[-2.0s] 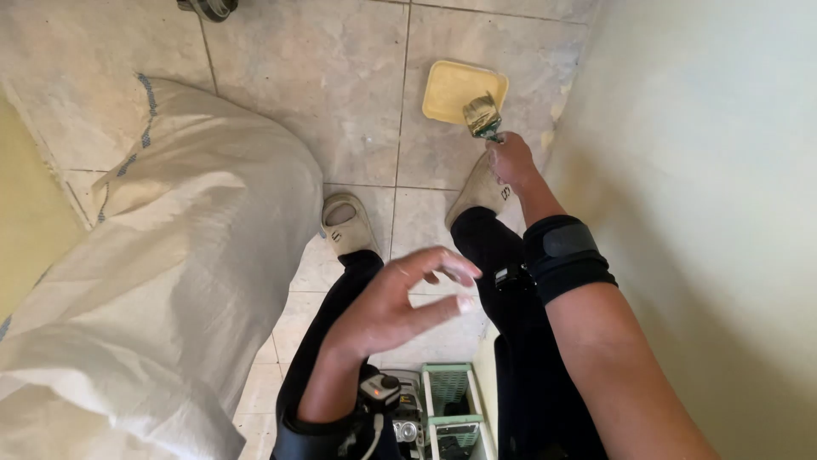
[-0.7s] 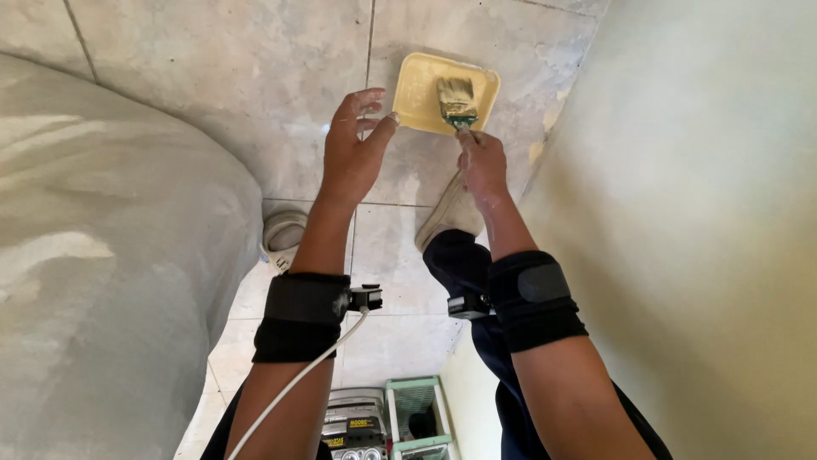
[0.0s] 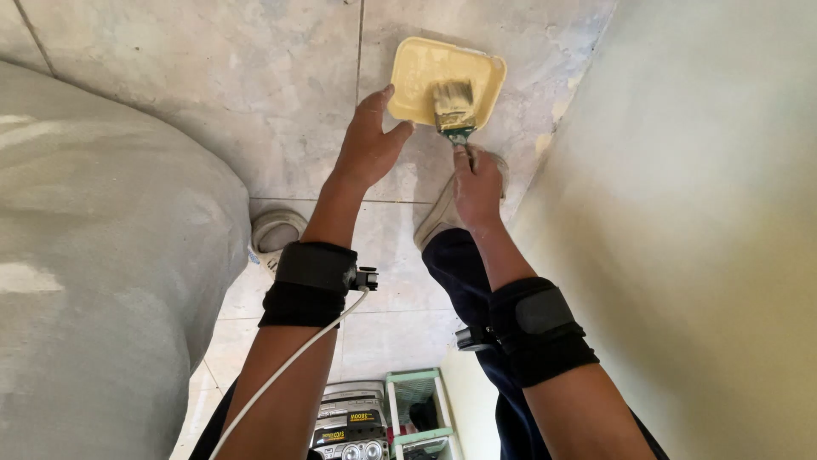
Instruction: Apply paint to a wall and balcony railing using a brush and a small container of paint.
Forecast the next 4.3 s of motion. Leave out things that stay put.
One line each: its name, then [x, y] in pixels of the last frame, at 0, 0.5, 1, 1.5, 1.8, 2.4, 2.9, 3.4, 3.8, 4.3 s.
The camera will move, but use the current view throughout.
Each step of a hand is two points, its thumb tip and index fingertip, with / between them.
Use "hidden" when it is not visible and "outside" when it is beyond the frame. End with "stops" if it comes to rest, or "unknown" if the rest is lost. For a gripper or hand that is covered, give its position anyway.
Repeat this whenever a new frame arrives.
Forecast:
green-handled paintbrush: [457, 129] [444, 168] [442, 159] [537, 118] [575, 111] [567, 85] [574, 140] [583, 128] [566, 128] [581, 163]
left hand: [412, 123]/[389, 84] [406, 128]/[378, 90] [403, 123]/[386, 95] [397, 140]/[377, 94] [430, 152]/[420, 95] [439, 224]/[444, 142] [459, 250]/[463, 166] [475, 225]/[473, 137] [484, 198]/[482, 105] [459, 205]/[450, 116]
right hand: [458, 148]/[450, 157] [447, 183]/[439, 195] [447, 194]/[455, 164] [534, 131]/[527, 137] [566, 121]/[560, 123] [565, 97]/[559, 101] [563, 149]/[547, 145] [568, 133]/[562, 136] [560, 136]/[548, 133] [567, 168]/[560, 166]

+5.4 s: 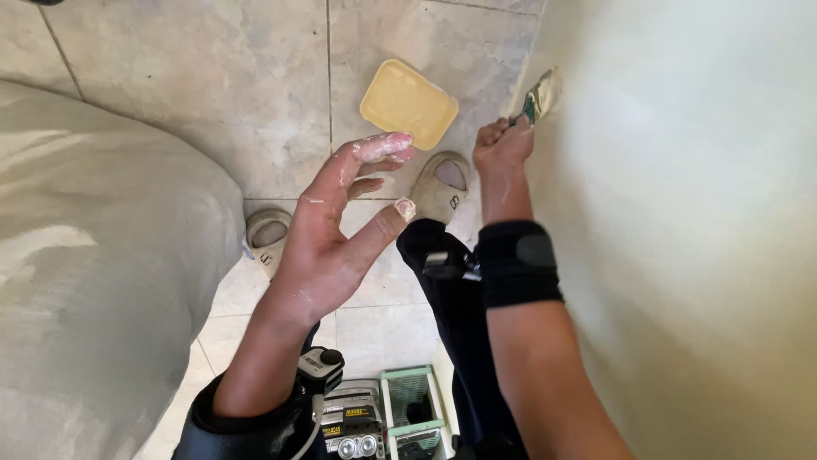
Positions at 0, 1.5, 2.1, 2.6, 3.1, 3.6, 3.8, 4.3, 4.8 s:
small yellow paint tray: [408, 105] [408, 105] [394, 103] [392, 101] [375, 229] hidden hidden hidden hidden
green-handled paintbrush: [530, 110] [502, 107] [420, 140] [412, 132] [423, 303] hidden hidden hidden hidden
left hand: [411, 209]/[405, 140] [353, 166]/[346, 117] [358, 97]/[348, 67] [353, 106]/[346, 79] [252, 243]/[265, 220] unknown
right hand: [526, 114]/[516, 118] [514, 126]/[491, 135] [427, 154]/[432, 161] [419, 148]/[413, 156] [435, 337]/[439, 321] unknown

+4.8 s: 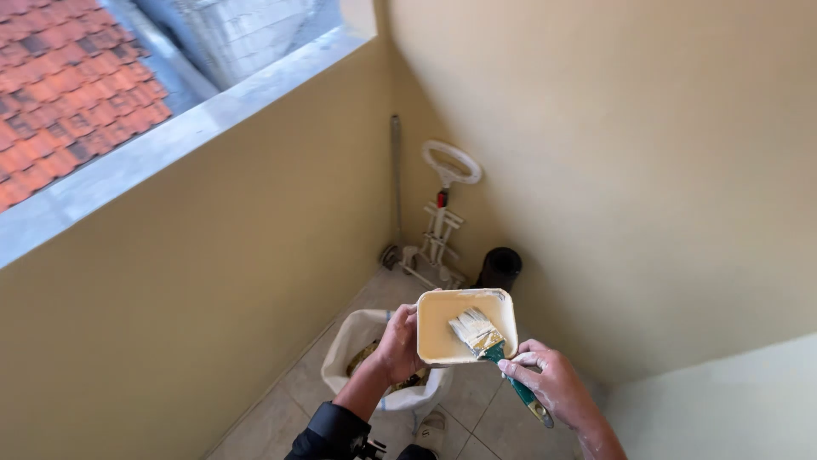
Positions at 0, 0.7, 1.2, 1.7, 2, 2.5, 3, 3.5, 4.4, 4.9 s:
small yellow paint tray: [466, 326] outside outside outside outside outside outside outside outside outside
green-handled paintbrush: [494, 351] [322, 455] outside outside outside outside outside outside outside outside
left hand: [416, 306]/[446, 303] outside/[240, 451] outside outside outside outside outside outside unknown
right hand: [505, 366]/[508, 376] [340, 459]/[356, 459] outside outside outside outside outside outside outside outside

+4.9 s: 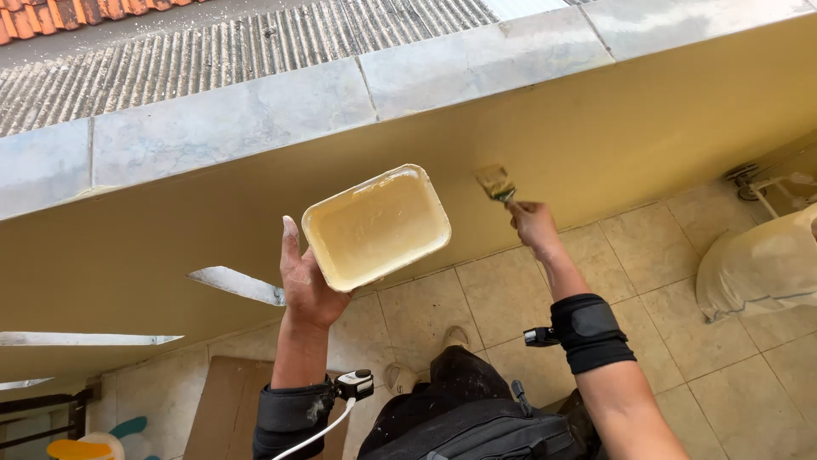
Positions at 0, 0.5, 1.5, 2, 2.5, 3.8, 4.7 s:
small yellow paint tray: [377, 227] [377, 234] [440, 175] [471, 167] [481, 161] [418, 193] [287, 270]
green-handled paintbrush: [504, 194] [487, 202] [582, 134] [592, 140] [545, 201] [505, 190] [457, 219]
left hand: [283, 223]/[351, 209] [283, 226]/[351, 215] [364, 177]/[418, 161] [398, 171]/[450, 155] [408, 166]/[464, 146] [347, 219]/[393, 186] [190, 321]/[251, 269]
right hand: [511, 201]/[509, 212] [493, 205]/[495, 217] [587, 149]/[575, 162] [598, 155]/[589, 166] [551, 202]/[558, 218] [513, 197]/[511, 206] [459, 224]/[466, 240]

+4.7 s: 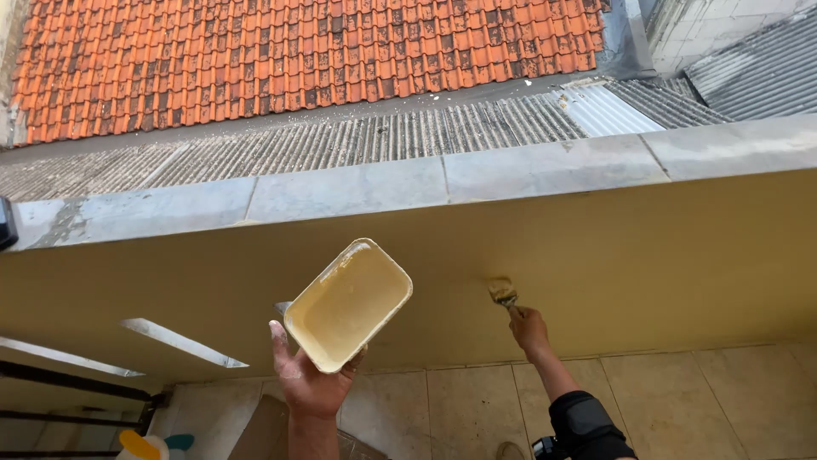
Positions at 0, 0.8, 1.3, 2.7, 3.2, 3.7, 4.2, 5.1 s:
small yellow paint tray: [349, 305] [280, 312] [273, 315] [275, 287] [230, 306] [185, 332] [204, 340] [173, 399]
green-handled paintbrush: [508, 302] [475, 255] [481, 273] [435, 254] [434, 253] [557, 241] [358, 302] [201, 374]
left hand: [269, 327]/[322, 298] [198, 334]/[262, 308] [187, 335]/[253, 308] [198, 319]/[253, 287] [158, 345]/[207, 306] [114, 380]/[159, 335] [126, 387]/[185, 343] [83, 430]/[153, 385]
right hand: [510, 306]/[515, 323] [477, 267]/[477, 280] [485, 277]/[483, 283] [455, 261]/[441, 261] [448, 261]/[432, 264] [554, 248]/[539, 244] [371, 308]/[362, 312] [212, 377]/[218, 363]

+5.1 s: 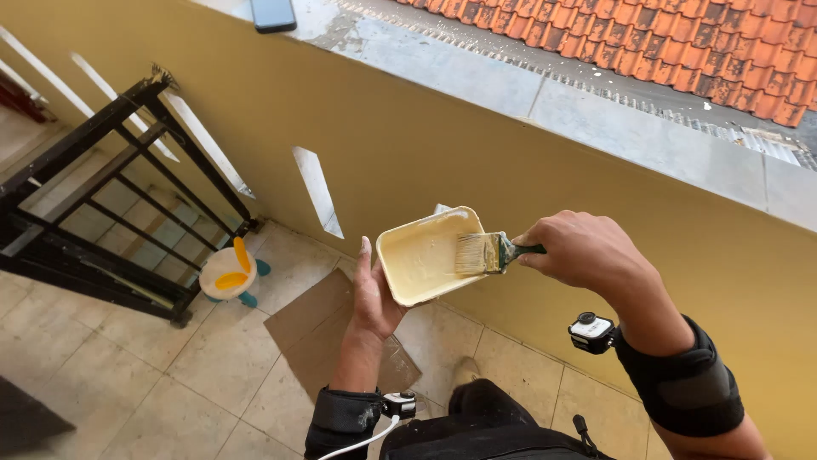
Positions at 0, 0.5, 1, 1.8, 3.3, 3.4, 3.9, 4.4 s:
small yellow paint tray: [431, 256] [383, 215] [331, 173] [247, 126] [257, 57] [241, 45] [201, 27] [216, 49]
green-handled paintbrush: [502, 252] [406, 197] [333, 155] [292, 159] [384, 129] [376, 147] [381, 153] [396, 132]
left hand: [360, 241]/[409, 232] [315, 195]/[356, 190] [274, 139]/[318, 147] [188, 105]/[243, 111] [178, 42]/[239, 43] [163, 31]/[225, 32] [130, 11]/[190, 16] [147, 25]/[210, 41]
right hand: [523, 261]/[518, 250] [429, 194]/[417, 186] [348, 152]/[342, 147] [288, 165]/[307, 163] [379, 144]/[370, 148] [377, 157]/[366, 162] [385, 163]/[374, 165] [390, 142]/[385, 150]

